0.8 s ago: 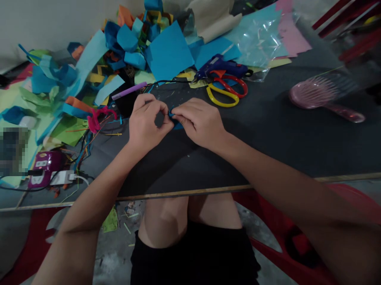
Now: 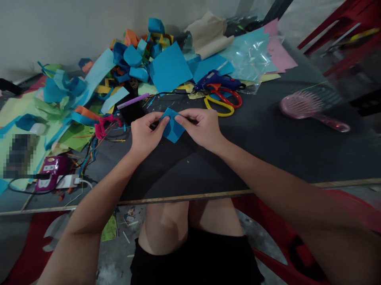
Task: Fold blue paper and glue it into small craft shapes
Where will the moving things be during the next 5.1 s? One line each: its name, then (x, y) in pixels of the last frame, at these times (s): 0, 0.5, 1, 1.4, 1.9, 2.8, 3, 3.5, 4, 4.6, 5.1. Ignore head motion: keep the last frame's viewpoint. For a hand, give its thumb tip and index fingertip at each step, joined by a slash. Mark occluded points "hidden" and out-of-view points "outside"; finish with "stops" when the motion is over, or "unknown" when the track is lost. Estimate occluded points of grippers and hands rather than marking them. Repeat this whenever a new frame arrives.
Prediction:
small folded blue paper square: (173, 126) (175, 133) (175, 134) (176, 136) (178, 139) (180, 141) (173, 133) (175, 127) stops
left hand: (170, 117)/(169, 120) (172, 124)/(172, 124) (171, 124)/(173, 124) (172, 125)/(172, 125) (177, 128)/(175, 129) (179, 131)/(176, 129) (177, 125)/(172, 115) (173, 124)/(173, 124) (173, 123)/(169, 128) (173, 126)/(173, 128) (173, 125)/(173, 126)
right hand: (175, 118)/(173, 120) (173, 120)/(176, 124) (172, 121)/(176, 125) (174, 121)/(179, 128) (182, 120)/(179, 126) (182, 121)/(181, 130) (177, 123)/(179, 124) (184, 122)/(182, 122) (183, 124)/(181, 125) (183, 126)/(183, 128) (184, 126)/(182, 127)

